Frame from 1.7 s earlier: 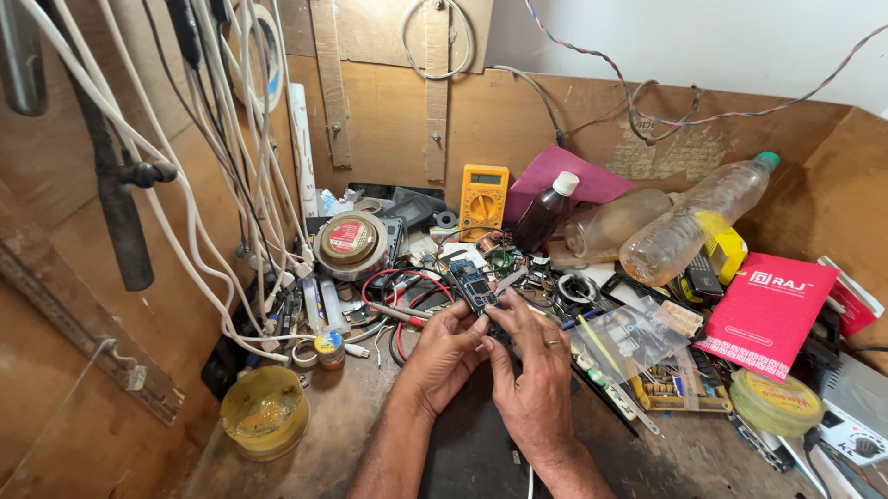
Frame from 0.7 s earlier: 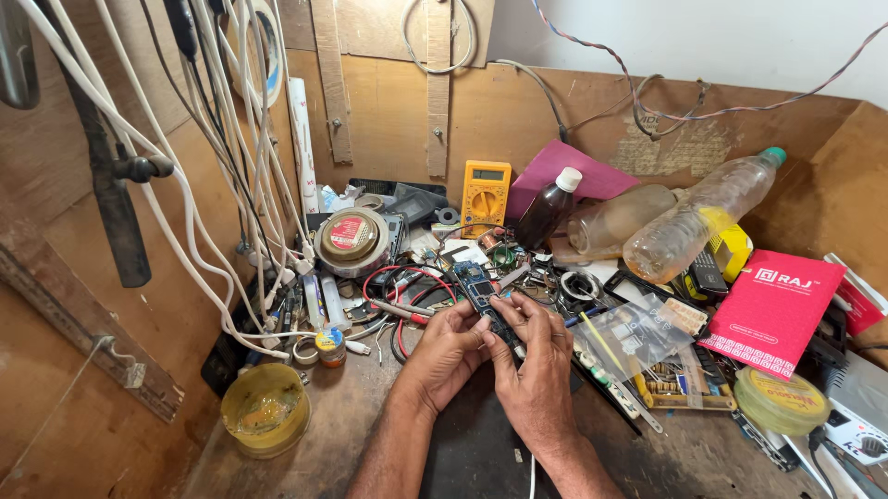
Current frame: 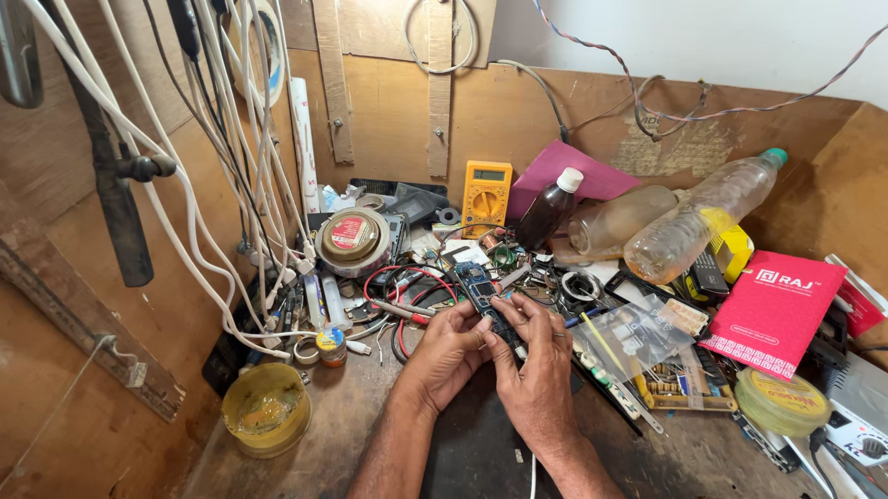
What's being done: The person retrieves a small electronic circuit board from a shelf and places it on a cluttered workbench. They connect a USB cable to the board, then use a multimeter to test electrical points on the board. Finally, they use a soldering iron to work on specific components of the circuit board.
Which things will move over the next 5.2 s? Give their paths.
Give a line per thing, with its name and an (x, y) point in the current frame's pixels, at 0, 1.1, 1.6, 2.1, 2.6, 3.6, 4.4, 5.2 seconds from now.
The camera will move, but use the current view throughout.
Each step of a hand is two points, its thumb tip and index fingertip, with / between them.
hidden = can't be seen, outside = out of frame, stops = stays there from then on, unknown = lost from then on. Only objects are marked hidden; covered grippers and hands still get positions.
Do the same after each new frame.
left hand: (491, 321)/(501, 300) (490, 322)/(499, 305) (490, 324)/(500, 307) (490, 325)/(499, 307) (490, 324)/(489, 315) (493, 327)/(499, 310) stops
right hand: (489, 332)/(510, 299) (487, 335)/(504, 306) (486, 337)/(502, 309) (486, 335)/(504, 299) (480, 334)/(503, 286) (481, 333)/(506, 288) (481, 335)/(495, 291) (480, 335)/(491, 291)

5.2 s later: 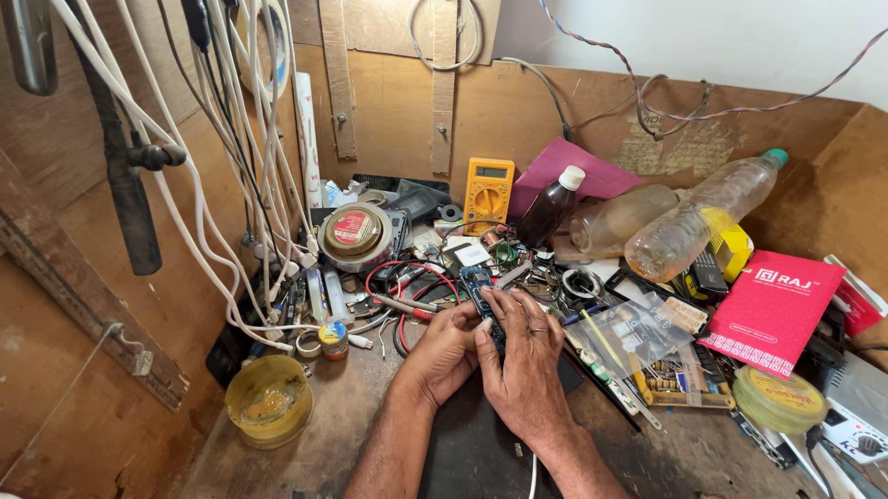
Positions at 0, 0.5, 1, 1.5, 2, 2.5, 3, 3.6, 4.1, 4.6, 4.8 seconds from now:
blue phone circuit board: (484, 302) (485, 297) (496, 302) (482, 302) (470, 297) (472, 299) (480, 323) (490, 348) (491, 348) (490, 356) (485, 359)
white USB cable: (534, 475) (530, 464) (523, 451) (515, 427) (507, 439) (509, 446) (525, 486) (513, 450) (506, 453) (494, 456) (488, 456)
left hand: (490, 330)/(498, 309) (494, 317)/(499, 295) (482, 308)/(481, 297) (471, 307)/(465, 300) (461, 305)/(454, 295) (468, 308)/(462, 295) (459, 300)/(498, 315) (497, 349)/(476, 345) (490, 340)/(491, 339) (492, 348)/(493, 344) (485, 352)/(473, 343)
right hand: (478, 331)/(490, 288) (502, 331)/(528, 299) (515, 331)/(513, 322) (526, 326)/(527, 317) (490, 348)/(509, 351) (488, 351)/(507, 359) (507, 373)/(519, 369) (545, 354)/(551, 350) (540, 358)/(546, 345) (518, 356)/(518, 334) (512, 339)/(515, 333)

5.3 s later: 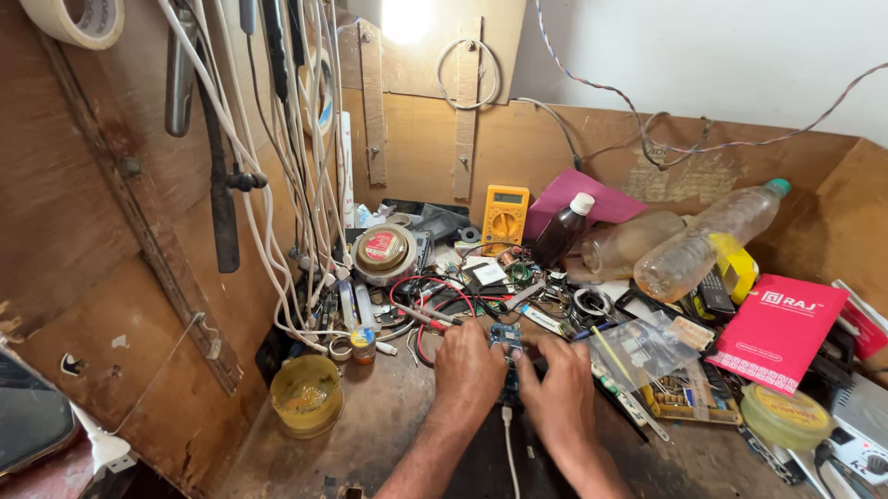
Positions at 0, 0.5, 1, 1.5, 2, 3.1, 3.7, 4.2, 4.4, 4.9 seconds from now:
red multimeter probe: (423, 317) (462, 331) (436, 318) (502, 322) (577, 293) (581, 235) (588, 243) (576, 252) (573, 254) (565, 259)
black multimeter probe: (441, 315) (471, 323) (450, 299) (493, 306) (571, 305) (568, 289) (573, 295) (568, 304) (566, 309) (561, 309)
yellow multimeter with rotary dial: (504, 219) (504, 219) (504, 219) (504, 219) (504, 219) (530, 189) (529, 191) (528, 190) (524, 192) (520, 191)
left hand: (502, 342)/(480, 339) (456, 299)/(410, 295) (439, 302)/(400, 303) (483, 300)/(469, 307) (506, 235)/(493, 249) (501, 199)/(506, 194) (495, 220)/(503, 209) (503, 221)/(509, 218) (514, 223)/(515, 218) (516, 206)/(514, 214)
right hand: (517, 353)/(528, 339) (484, 386)/(528, 347) (488, 392)/(527, 349) (486, 362)/(522, 320) (555, 326)/(565, 333) (551, 313)/(558, 322) (557, 320)/(564, 327) (554, 334)/(561, 328) stops

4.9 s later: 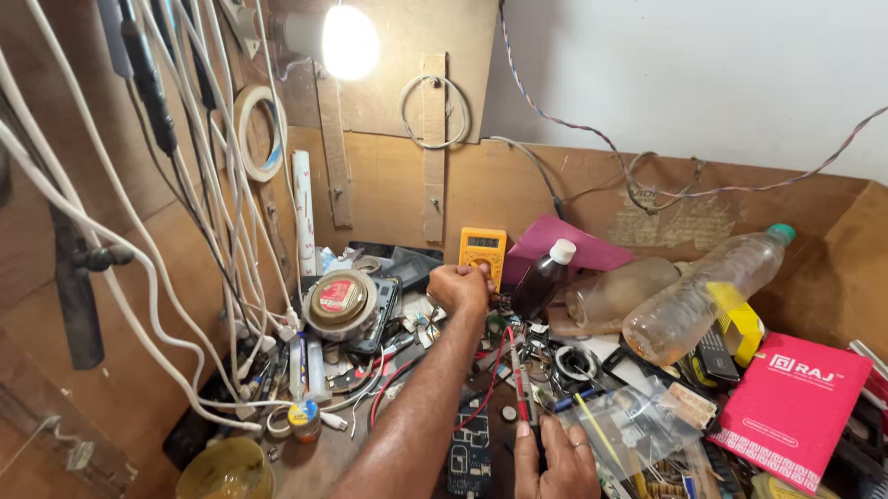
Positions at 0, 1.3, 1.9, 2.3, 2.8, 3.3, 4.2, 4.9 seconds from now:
red multimeter probe: (519, 388) (353, 423) (401, 464) (402, 455) (406, 449) (407, 453) (397, 459) (361, 381)
black multimeter probe: (531, 412) (494, 410) (529, 458) (536, 462) (534, 451) (537, 451) (535, 444) (359, 378)
yellow multimeter with rotary dial: (481, 258) (449, 299) stops
left hand: (484, 266)/(483, 275) (382, 439)/(382, 424) (422, 472)/(414, 459) (425, 471)/(418, 461) (426, 460)/(418, 453) (426, 467)/(418, 449) (412, 464)/(410, 446) (379, 383)/(333, 361)
right hand: (525, 430)/(536, 419) (487, 432)/(486, 432) (492, 484)/(490, 469) (492, 486)/(489, 474) (496, 474)/(495, 465) (497, 469)/(497, 461) (492, 470)/(489, 446) (535, 477)/(529, 459)

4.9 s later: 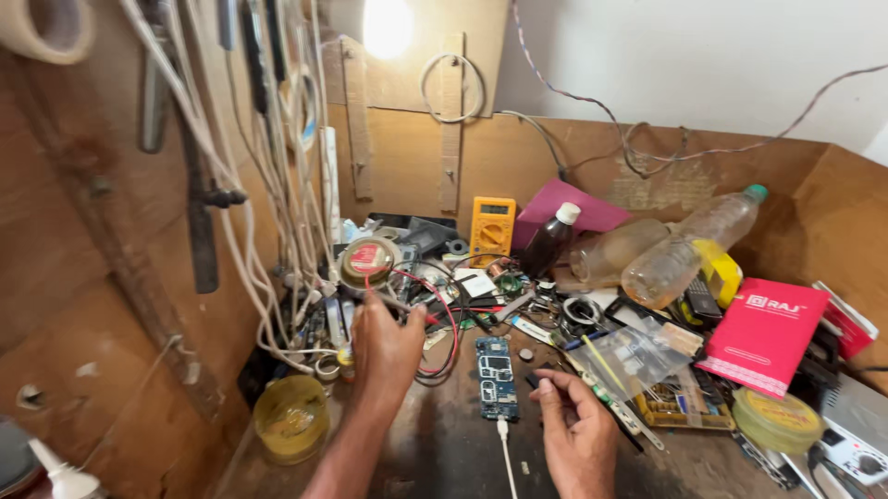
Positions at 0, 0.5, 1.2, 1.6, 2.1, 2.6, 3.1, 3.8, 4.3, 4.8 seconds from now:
blue phone circuit board: (495, 377) (498, 356) (485, 371) (495, 345) (444, 298) (429, 278) (403, 325) (438, 352) (491, 348) (476, 360)
white USB cable: (508, 460) (508, 460) (491, 463) (506, 449) (486, 419) (424, 410) (413, 421) (402, 329) stops
red multimeter probe: (405, 308) (425, 326) stops
left hand: (420, 308)/(382, 292) (512, 383)/(466, 351) (488, 376)/(483, 369) (495, 353)/(493, 344) (454, 298)/(444, 293) (428, 285)/(428, 278) (415, 333)/(407, 310) (454, 368)/(435, 345) (492, 359)/(486, 334) (473, 364)/(463, 342)
right hand: (545, 383)/(540, 372) (547, 385)/(545, 375) (542, 385)/(538, 379) (507, 406)/(506, 419) (488, 421)/(490, 448) (456, 321)/(452, 331) (420, 286)/(422, 291) (524, 291)/(511, 290) (545, 354)/(541, 348) (593, 356)/(592, 344)

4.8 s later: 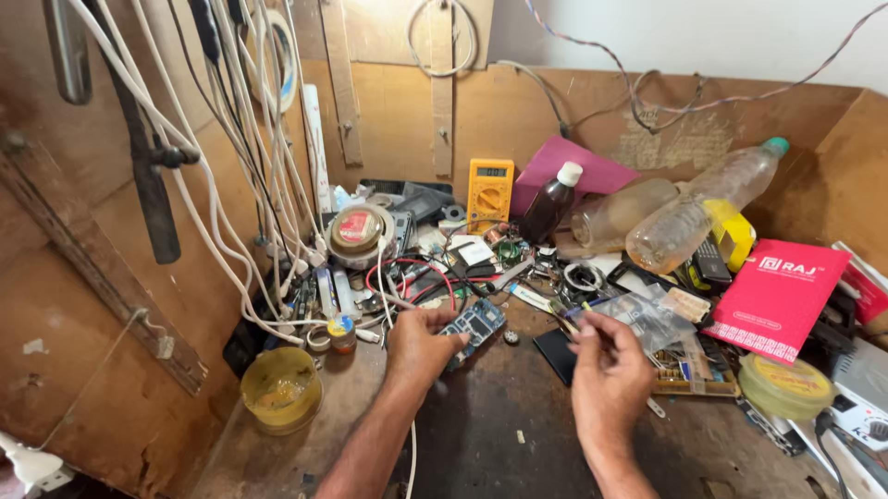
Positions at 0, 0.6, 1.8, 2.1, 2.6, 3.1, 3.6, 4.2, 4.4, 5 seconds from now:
blue phone circuit board: (469, 333) (464, 339) (491, 349) (499, 328) stops
flat black phone battery: (556, 353) (562, 362) (633, 330) stops
small round silver component: (511, 337) (511, 337) (511, 337) (511, 337) (511, 337) (511, 337) (511, 337) (511, 337) (559, 345) (555, 339)
left hand: (466, 338)/(455, 315) (460, 350)/(450, 324) (481, 354)/(483, 332) (449, 320)/(461, 327) (450, 328)/(460, 325) (453, 327)/(462, 324) (462, 332)/(464, 327) (466, 328)/(461, 322) (464, 329)/(460, 321) (460, 332)/(455, 321)
right hand: (589, 326)/(587, 314) (548, 372)/(575, 341) (517, 339)/(522, 328) (532, 321)/(537, 312) (527, 317)/(536, 302) (519, 322)/(532, 300) (539, 323)/(555, 307) (557, 349)/(563, 343) (534, 343)/(552, 339) (543, 336)/(555, 338)

